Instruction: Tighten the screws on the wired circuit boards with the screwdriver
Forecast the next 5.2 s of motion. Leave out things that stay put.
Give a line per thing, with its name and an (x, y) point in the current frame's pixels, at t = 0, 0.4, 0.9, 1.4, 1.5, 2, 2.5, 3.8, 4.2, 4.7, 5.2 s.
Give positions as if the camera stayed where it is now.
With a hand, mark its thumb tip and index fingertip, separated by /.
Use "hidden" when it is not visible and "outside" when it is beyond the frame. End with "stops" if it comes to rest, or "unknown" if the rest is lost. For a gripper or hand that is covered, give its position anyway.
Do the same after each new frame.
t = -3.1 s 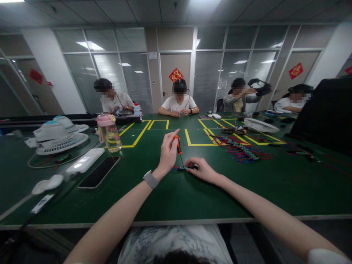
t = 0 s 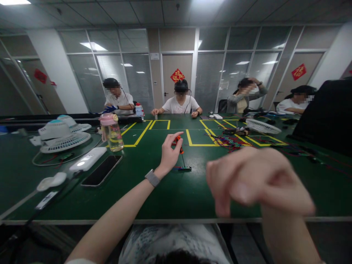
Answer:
orange-handled screwdriver: (181, 150) (181, 148) (183, 149) (184, 149) (183, 151) (184, 149) (182, 149) (180, 151) (168, 145) (181, 161) (182, 162)
left hand: (181, 140)/(183, 133) (181, 139)/(181, 131) (183, 141)/(186, 131) (185, 141)/(187, 132) (186, 142)/(187, 133) (185, 142)/(187, 132) (183, 141)/(184, 131) (184, 142)/(183, 134) (163, 133)/(160, 126) (182, 170)/(184, 168) (183, 171)/(183, 167)
right hand: (231, 179)/(214, 181) (185, 170)/(182, 154) (185, 170)/(178, 162) (188, 170)/(183, 164) (188, 170)/(184, 164) (188, 170)/(184, 166) (187, 170)/(186, 168) (188, 170)/(185, 171) (188, 171)/(184, 172) (189, 168)/(187, 169) (189, 168)/(187, 171)

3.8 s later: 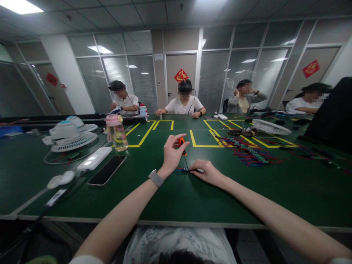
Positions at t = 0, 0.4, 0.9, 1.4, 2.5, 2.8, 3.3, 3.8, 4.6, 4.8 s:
orange-handled screwdriver: (184, 152) (171, 145) (185, 162) (185, 163) (178, 147) (176, 144) (179, 146) stops
small circuit board with red and blue wires: (186, 171) (186, 170) (189, 169) (189, 170) (189, 170) (189, 170) (250, 181) (266, 180) stops
left hand: (188, 143)/(186, 135) (166, 134)/(164, 126) (186, 171)/(188, 169) (186, 172)/(187, 168) (189, 151)/(187, 151) (185, 143)/(184, 146) (188, 145)/(188, 148) stops
right hand: (192, 172)/(189, 173) (192, 172)/(188, 173) (193, 170)/(191, 171) (192, 169)/(191, 172) (192, 167)/(194, 169) (192, 169)/(194, 172) (254, 182)/(256, 184) (273, 183)/(273, 183) (273, 183)/(269, 181) (273, 183)/(269, 181)

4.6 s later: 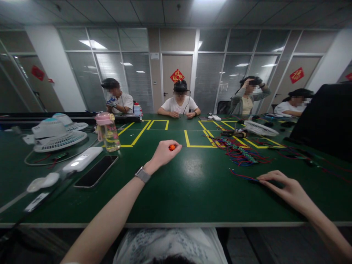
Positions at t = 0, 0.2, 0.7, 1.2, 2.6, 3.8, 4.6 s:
small circuit board with red and blue wires: (254, 180) (254, 180) (253, 180) (254, 181) (258, 182) (256, 168) (251, 164)
right hand: (261, 182)/(258, 180) (261, 182)/(258, 180) (261, 183)/(258, 181) (263, 185)/(260, 183) (261, 191)/(258, 181) (263, 179)/(259, 166) (269, 167)/(266, 156)

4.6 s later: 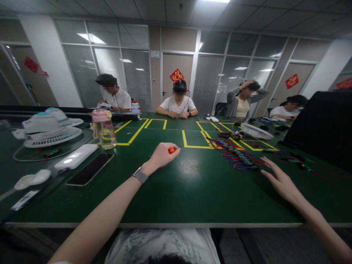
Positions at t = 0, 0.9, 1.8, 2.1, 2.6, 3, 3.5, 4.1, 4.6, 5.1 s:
orange-handled screwdriver: (172, 150) (174, 153) (174, 154) (173, 150) (173, 149) (175, 153) (177, 155) (178, 155) (181, 155) (182, 155)
small circuit board with red and blue wires: hidden (210, 140) (200, 137) (186, 143) (177, 173) stops
left hand: (181, 150)/(180, 154) (182, 153)/(182, 156) (183, 154)/(181, 157) (179, 149)/(181, 148) (176, 138)/(175, 134) (178, 141)/(176, 138) (179, 143)/(178, 140) (182, 145)/(181, 141) (185, 147)/(186, 140) (186, 146)/(189, 140)
right hand: (263, 170)/(261, 158) (209, 142)/(210, 140) (199, 139)/(200, 138) (188, 147)/(185, 146) (182, 177)/(179, 176) stops

